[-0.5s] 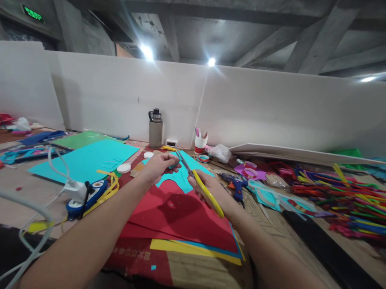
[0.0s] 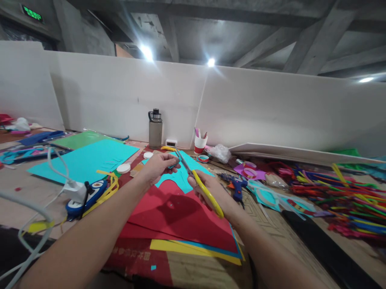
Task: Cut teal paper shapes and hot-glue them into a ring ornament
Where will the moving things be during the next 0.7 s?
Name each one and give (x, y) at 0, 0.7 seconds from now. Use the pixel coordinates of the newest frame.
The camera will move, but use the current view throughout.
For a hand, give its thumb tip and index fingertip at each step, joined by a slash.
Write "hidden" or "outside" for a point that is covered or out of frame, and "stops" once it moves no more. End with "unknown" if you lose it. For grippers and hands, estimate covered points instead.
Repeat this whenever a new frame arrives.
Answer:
scissors with yellow and red handles: (198, 180) (187, 206)
left hand: (180, 159)/(178, 163) (176, 152)/(175, 155)
right hand: (187, 178)/(189, 182) (187, 214)/(186, 203)

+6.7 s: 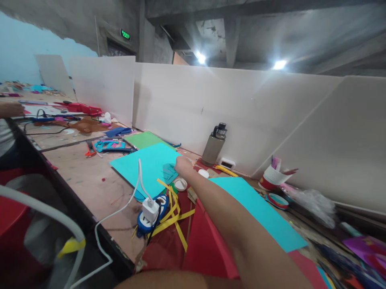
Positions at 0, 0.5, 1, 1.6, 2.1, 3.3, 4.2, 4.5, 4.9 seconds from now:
small teal paper piece: hidden hidden hidden (271, 216) (266, 220) (273, 228) (279, 231) (281, 232) (283, 230)
narrow teal paper strip: hidden hidden (197, 151) (275, 209) (269, 217) (274, 214) (281, 213) (283, 216) (286, 210)

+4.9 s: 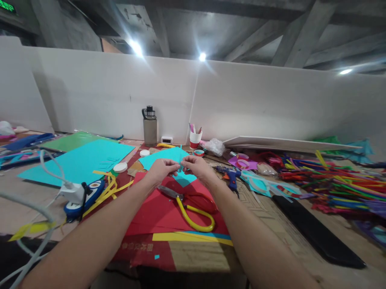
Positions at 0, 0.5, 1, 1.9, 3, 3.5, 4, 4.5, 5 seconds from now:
small teal paper piece: (181, 169) (181, 167) (181, 168) (181, 168) (182, 168) (181, 168) (181, 168) (181, 168) (168, 150)
narrow teal paper strip: (181, 156) (180, 155) (181, 155) (181, 155) (181, 154) (180, 154) (181, 154) (180, 155) (165, 143)
left hand: (183, 166)/(180, 168) (181, 164)/(179, 168) (182, 165)/(180, 168) (183, 166)/(179, 168) (183, 165)/(179, 167) (182, 164)/(179, 168) (183, 165)/(180, 168) (183, 166)/(179, 168) (172, 154)/(169, 155)
right hand: (179, 162)/(183, 165) (180, 160)/(183, 163) (180, 161)/(184, 164) (179, 161)/(183, 165) (179, 161)/(183, 163) (179, 161)/(183, 163) (179, 161)/(183, 163) (179, 161)/(182, 163) (186, 189)/(187, 185)

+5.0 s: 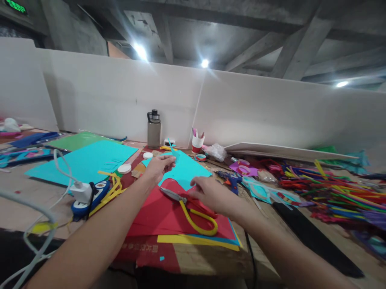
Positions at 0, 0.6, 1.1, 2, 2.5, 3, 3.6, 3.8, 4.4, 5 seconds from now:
scissors with yellow and red handles: (188, 208) (201, 185) (188, 176) (200, 167) (205, 168) (206, 169) (200, 171) (197, 176) (205, 171) (205, 170)
small teal paper piece: (174, 153) (167, 145) (171, 146) (181, 155) (190, 161) (192, 162) (183, 157) (174, 154) (187, 165) (192, 168)
narrow teal paper strip: (171, 146) (161, 137) (166, 142) (176, 146) (184, 152) (186, 154) (176, 150) (169, 147) (177, 154) (187, 162)
left hand: (177, 157)/(174, 158) (168, 147)/(166, 148) (173, 150)/(171, 151) (183, 157)/(181, 159) (190, 165)/(188, 167) (192, 166)/(190, 168) (184, 159)/(181, 161) (178, 154)/(174, 157) (183, 162)/(182, 164) (190, 168)/(189, 169)
right hand: (190, 192)/(191, 188) (200, 199)/(192, 180) (181, 177)/(183, 179) (191, 166)/(194, 162) (192, 168)/(198, 162) (194, 169)/(199, 163) (191, 173)/(192, 168) (189, 173)/(190, 176) (191, 171)/(196, 165) (190, 174)/(196, 165)

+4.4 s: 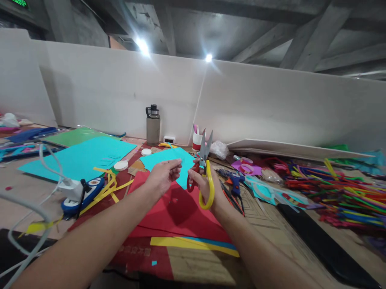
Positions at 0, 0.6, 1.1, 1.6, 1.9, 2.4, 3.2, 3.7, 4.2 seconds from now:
scissors with yellow and red handles: (203, 169) (203, 169) (205, 170) (205, 169) (205, 169) (192, 177) stops
small teal paper piece: (185, 163) (190, 166) (189, 164) (189, 164) (184, 158) (173, 147) stops
narrow teal paper strip: (174, 151) (184, 160) (182, 154) (183, 155) (178, 148) (167, 139) (169, 142) stops
left hand: (181, 160)/(179, 162) (188, 166)/(186, 167) (189, 165)/(185, 168) (190, 166)/(187, 169) (186, 162)/(183, 164) (174, 149)/(171, 151) (176, 151)/(173, 154) stops
right hand: (188, 170)/(194, 163) (188, 172)/(195, 163) (192, 169)/(196, 163) (192, 171)/(196, 163) (194, 168)/(195, 163) (183, 176)/(187, 182) (183, 178)/(183, 181) stops

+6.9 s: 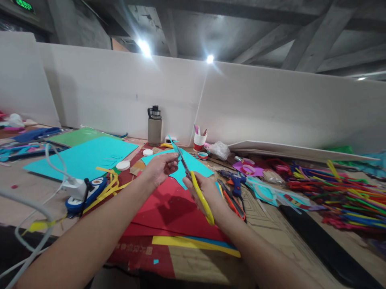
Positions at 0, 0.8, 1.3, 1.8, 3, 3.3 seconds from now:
scissors with yellow and red handles: (193, 180) (193, 180) (196, 179) (212, 167) (207, 168) (201, 172)
small teal paper piece: (177, 150) (177, 150) (178, 152) (188, 162) (193, 180) (182, 158)
narrow teal paper strip: (173, 144) (174, 144) (176, 144) (185, 151) (195, 173) (180, 148)
left hand: (177, 154)/(176, 156) (179, 155)/(175, 156) (180, 155)/(173, 158) (187, 164)/(182, 166) (194, 177)/(192, 181) (181, 157)/(177, 160)
right hand: (184, 178)/(185, 182) (184, 179)/(186, 183) (191, 185)/(189, 180) (201, 168)/(204, 161) (195, 171)/(200, 164) (192, 175)/(192, 169)

